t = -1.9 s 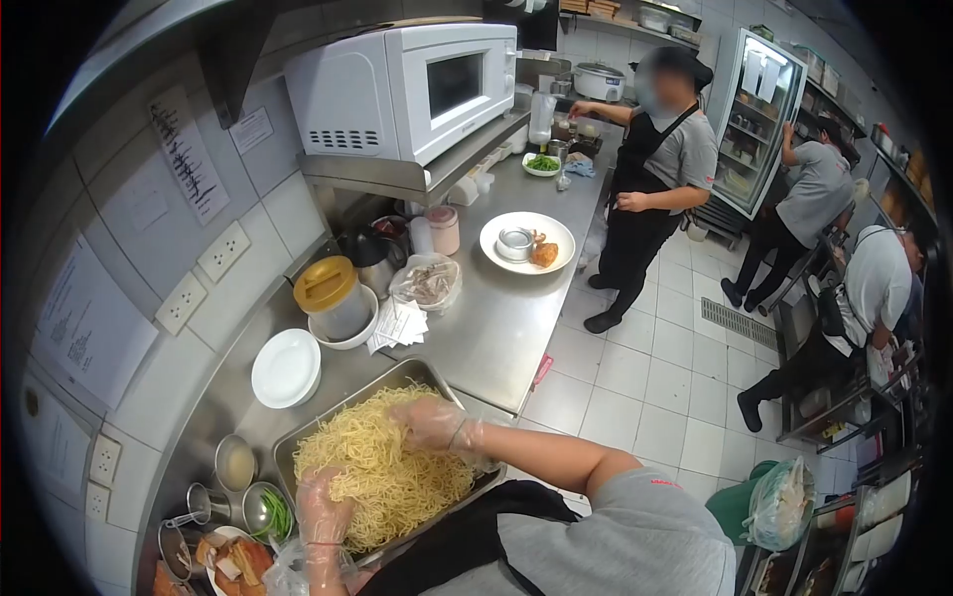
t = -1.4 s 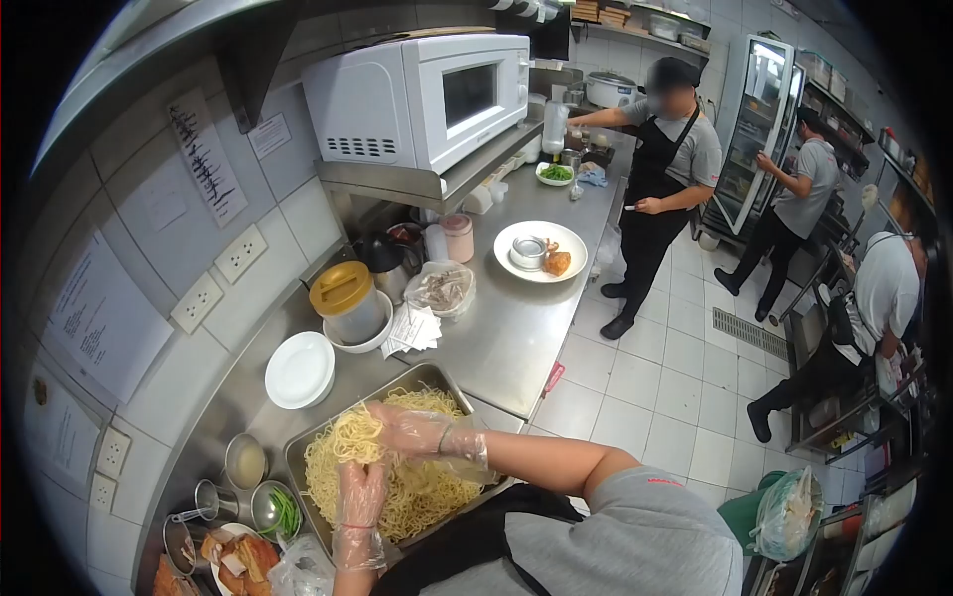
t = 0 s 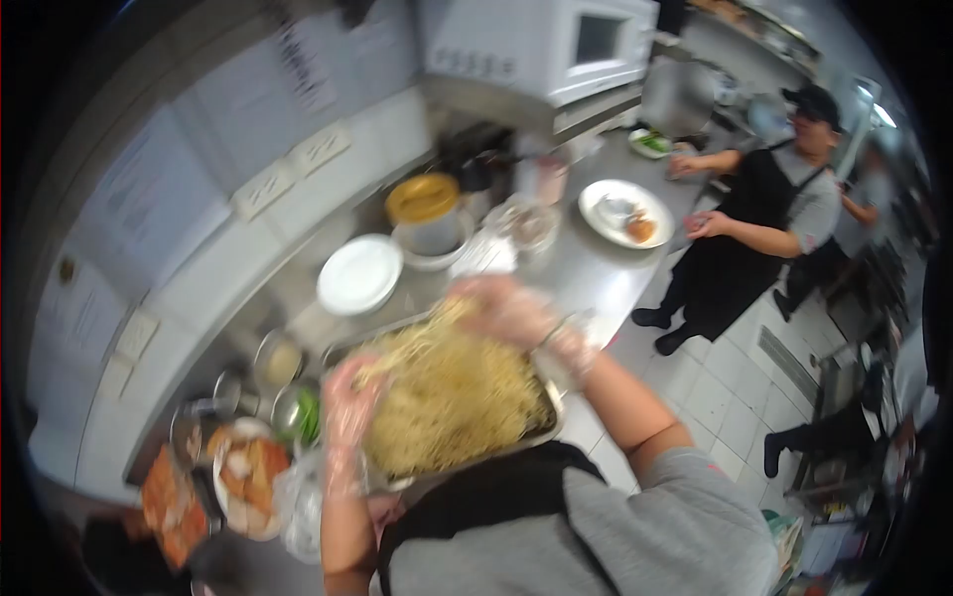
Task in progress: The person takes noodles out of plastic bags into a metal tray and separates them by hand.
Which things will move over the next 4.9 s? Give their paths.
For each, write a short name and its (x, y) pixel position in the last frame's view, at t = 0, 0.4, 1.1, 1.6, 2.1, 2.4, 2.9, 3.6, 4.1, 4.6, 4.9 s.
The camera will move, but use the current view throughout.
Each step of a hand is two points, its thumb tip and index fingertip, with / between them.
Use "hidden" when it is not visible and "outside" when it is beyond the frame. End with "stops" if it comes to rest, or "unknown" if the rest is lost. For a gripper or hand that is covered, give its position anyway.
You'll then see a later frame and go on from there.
pile of yellow noodles: (447, 399) (428, 382) (443, 384) (438, 388) (440, 392) (435, 388) (425, 391) (439, 401) (443, 389) (465, 379) (456, 379)
few loose noodle strands: hidden hidden hidden hidden hidden (538, 337) (637, 352) (515, 373) (598, 393) (694, 569) (813, 547)
left hand: (382, 380)/(376, 362) (436, 425)/(431, 378) (424, 374)/(410, 342) (410, 376)/(404, 359) (382, 381)/(367, 349) (480, 401)/(482, 349) (532, 401)/(528, 354) (406, 393)/(403, 347) (460, 416)/(460, 400) (487, 406)/(478, 396) (527, 433)/(512, 410)
right hand: (457, 329)/(444, 299) (469, 393)/(452, 378) (463, 304)/(448, 280) (446, 290)/(441, 269) (479, 366)/(464, 347) (537, 291)/(538, 282) (659, 310)/(663, 314) (521, 355)/(504, 352) (625, 394)/(613, 382) (707, 555)/(706, 556) (810, 558)/(820, 546)

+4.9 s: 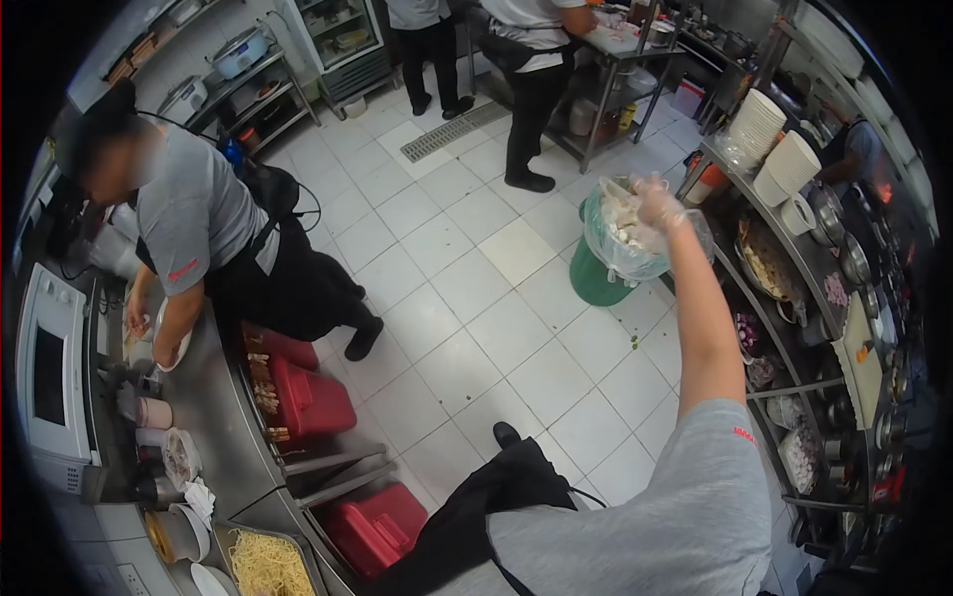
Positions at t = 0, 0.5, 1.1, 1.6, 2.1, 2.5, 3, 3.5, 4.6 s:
pile of yellow noodles: (268, 566) (268, 566) (286, 592) (290, 592) (303, 567) (283, 588) (291, 582) (283, 595) (289, 583)
left hand: (271, 594)/(261, 589) outside outside outside outside outside outside outside outside
right hand: (637, 215)/(629, 192) (395, 443)/(383, 438) outside outside (258, 555)/(232, 550) (225, 590)/(209, 592) (260, 585)/(245, 589) outside outside

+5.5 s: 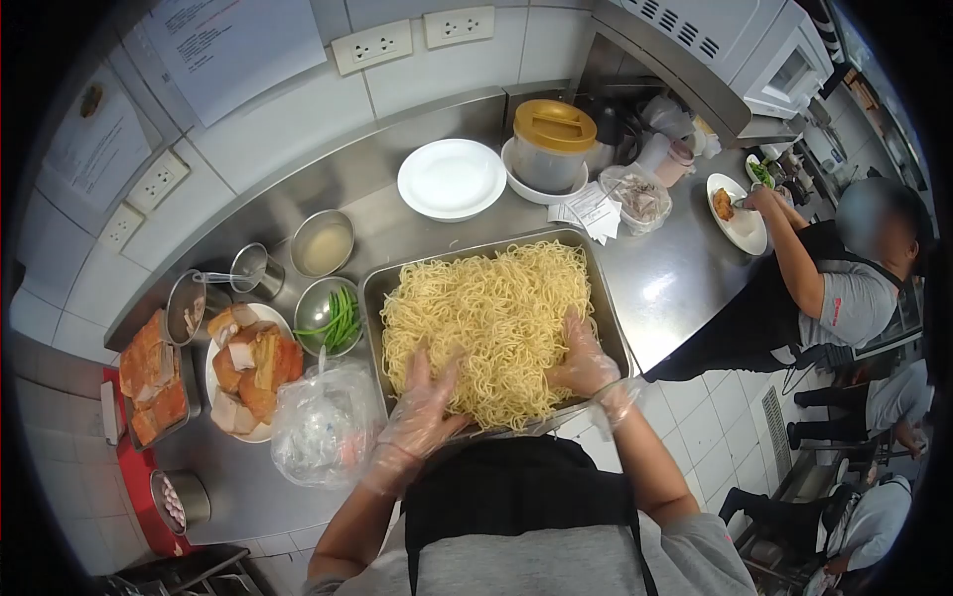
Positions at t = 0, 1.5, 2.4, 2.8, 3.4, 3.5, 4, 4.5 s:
left hand: (454, 412)/(453, 349) (452, 323)/(477, 293) (437, 358)/(451, 316) (420, 335)/(428, 301) (461, 355)/(439, 291) (464, 360)/(447, 299) (491, 275)/(485, 246) (434, 349)/(420, 299)
right hand: (552, 365)/(563, 313) (557, 387)/(566, 326) (510, 363)/(508, 334) (553, 310)/(538, 261) (485, 336)/(483, 287) (493, 347)/(489, 300) (547, 286)/(546, 266) (588, 276)/(588, 259)

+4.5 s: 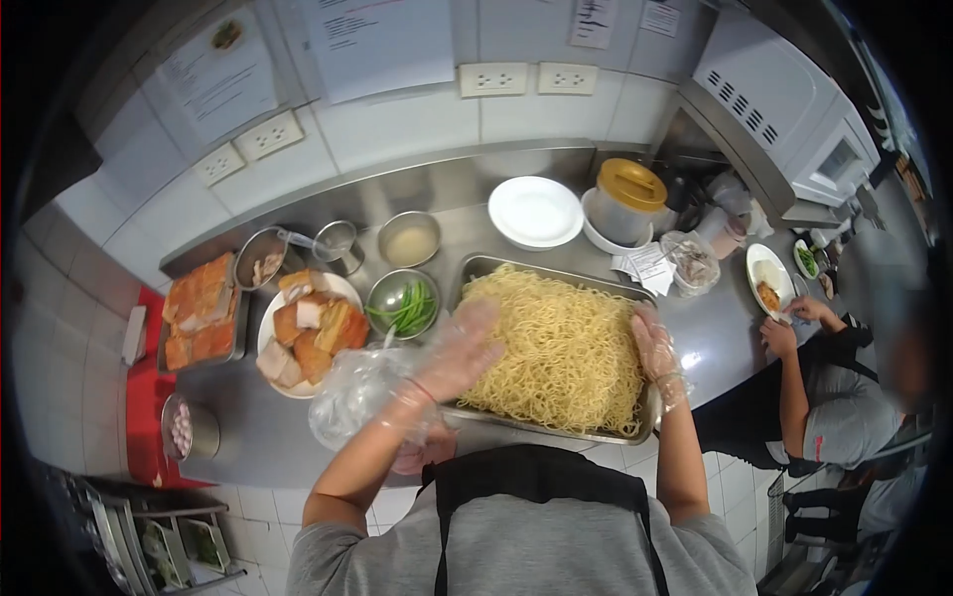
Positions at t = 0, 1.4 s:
pile of yellow noodles: (554, 350) (576, 362)
rectangular metal noodle tray: (551, 350) (604, 358)
left hand: (500, 347)/(497, 304) (326, 440)/(303, 425)
right hand: (638, 319)/(640, 306) (518, 285)/(518, 284)

